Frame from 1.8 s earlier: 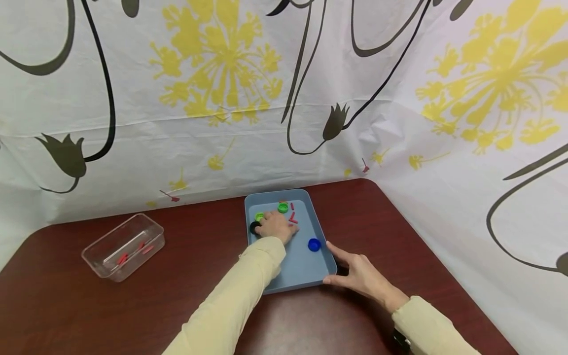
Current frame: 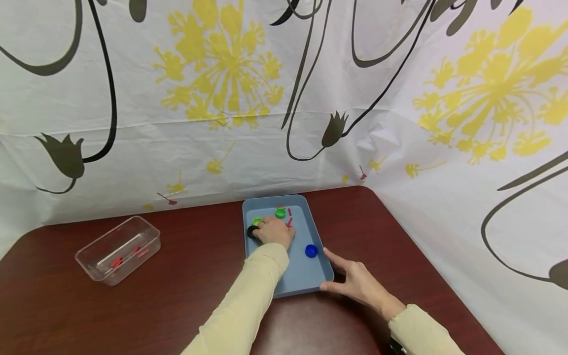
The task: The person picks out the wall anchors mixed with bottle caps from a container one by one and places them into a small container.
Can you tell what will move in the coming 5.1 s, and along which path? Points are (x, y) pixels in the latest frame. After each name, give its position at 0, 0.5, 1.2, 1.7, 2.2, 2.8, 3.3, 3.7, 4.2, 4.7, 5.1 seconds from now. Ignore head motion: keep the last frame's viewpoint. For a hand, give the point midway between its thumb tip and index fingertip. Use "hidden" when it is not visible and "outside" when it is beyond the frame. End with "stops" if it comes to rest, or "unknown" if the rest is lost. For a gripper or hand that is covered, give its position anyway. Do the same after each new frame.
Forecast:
red wall anchor: hidden hidden hidden (272, 210) (161, 216) hidden hidden hidden hidden hidden hidden
left hand: (289, 228) (287, 227) (291, 219) (281, 212) (177, 215) (144, 223) (272, 202) (283, 212) (285, 220) (288, 226) (289, 225)

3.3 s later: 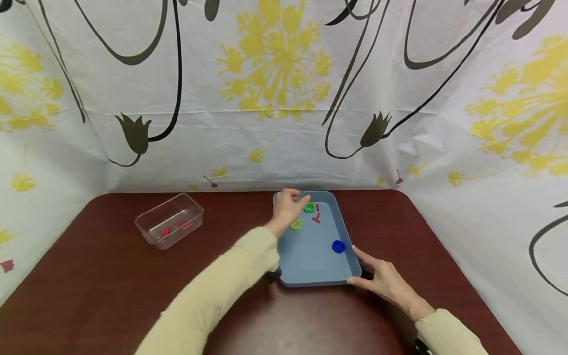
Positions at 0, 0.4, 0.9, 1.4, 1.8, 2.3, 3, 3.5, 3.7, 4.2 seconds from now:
red wall anchor: (316, 221) (316, 221) hidden hidden hidden hidden hidden (315, 197) (295, 188) hidden
left hand: (308, 195) (317, 206) (317, 214) (320, 220) (320, 220) (320, 220) (322, 216) (325, 199) (303, 190) (191, 196)

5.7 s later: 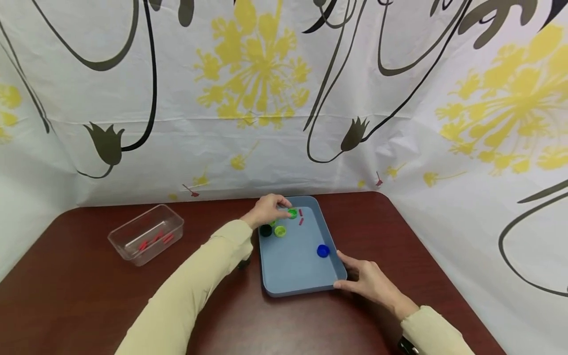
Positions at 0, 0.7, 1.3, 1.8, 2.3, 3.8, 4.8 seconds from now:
red wall anchor: (301, 222) (301, 222) hidden hidden hidden (161, 218) hidden
left hand: (296, 212) (306, 217) (309, 219) (307, 223) (307, 222) (166, 217) (291, 195)

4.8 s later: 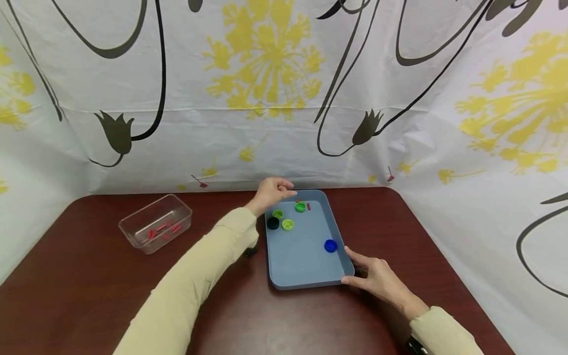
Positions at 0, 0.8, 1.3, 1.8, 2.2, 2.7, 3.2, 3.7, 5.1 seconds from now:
red wall anchor: (309, 206) (309, 206) (309, 206) hidden hidden hidden hidden (308, 207) (293, 191)
left hand: (300, 190) (312, 197) (313, 201) (316, 203) (315, 204) (315, 205) (315, 205) (315, 209) (303, 191)

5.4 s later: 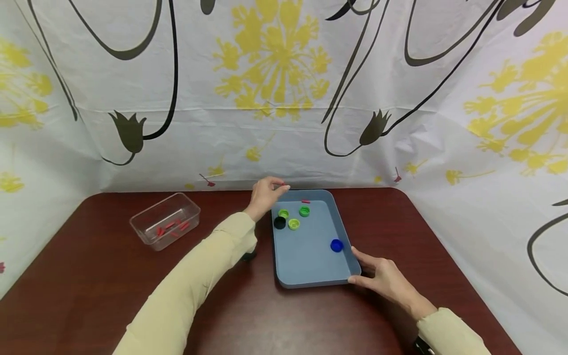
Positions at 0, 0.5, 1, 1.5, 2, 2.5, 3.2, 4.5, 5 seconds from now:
red wall anchor: (282, 184) (237, 184) (193, 192) hidden hidden hidden hidden hidden hidden
left hand: (292, 185) (248, 183) (200, 192) (180, 205) (222, 192) (293, 184) (310, 194) (310, 202) (310, 203)

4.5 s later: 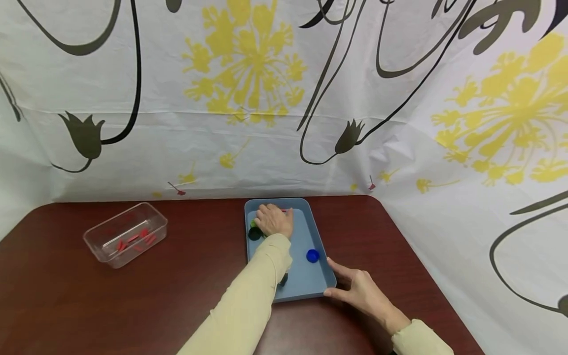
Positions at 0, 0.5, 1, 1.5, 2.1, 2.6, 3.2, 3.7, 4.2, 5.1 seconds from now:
left hand: (287, 210) (286, 211) (285, 212) (284, 211) (283, 209) (284, 210) (282, 209) (283, 210) (287, 209) (297, 198)

